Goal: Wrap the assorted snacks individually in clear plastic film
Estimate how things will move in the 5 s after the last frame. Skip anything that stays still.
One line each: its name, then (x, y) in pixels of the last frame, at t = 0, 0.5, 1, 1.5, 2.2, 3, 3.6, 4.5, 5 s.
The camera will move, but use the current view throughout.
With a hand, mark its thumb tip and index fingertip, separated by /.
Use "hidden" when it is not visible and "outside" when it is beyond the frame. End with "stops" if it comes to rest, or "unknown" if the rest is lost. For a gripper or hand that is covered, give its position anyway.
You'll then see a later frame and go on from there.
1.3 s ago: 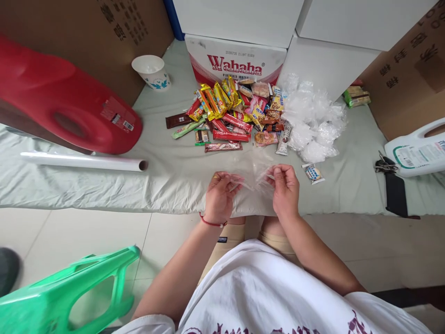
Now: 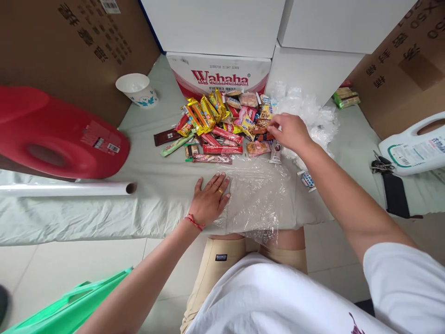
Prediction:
clear plastic film sheet: (259, 195) (259, 195) (259, 195) (259, 195) (259, 195) (243, 198) (243, 183) (237, 195) (230, 193)
brown snack packet: (264, 123) (267, 130) (265, 140) (244, 191) (244, 192) (246, 192) (246, 192) (236, 201) (241, 195)
left hand: (228, 194)/(231, 179) (228, 194)/(232, 179) (228, 195)/(231, 180) (222, 201)/(223, 185) (211, 207)/(208, 189) (201, 206)/(201, 203) (192, 205)/(202, 197) (225, 202)/(234, 197) (207, 189)/(210, 188)
right hand: (269, 130)/(271, 129) (261, 129)/(271, 122) (267, 157)/(263, 133) (243, 207)/(240, 177) (248, 201)/(240, 181) (279, 204)/(275, 203) (268, 162)/(264, 159) (247, 207)/(241, 209) (245, 207)/(238, 209)

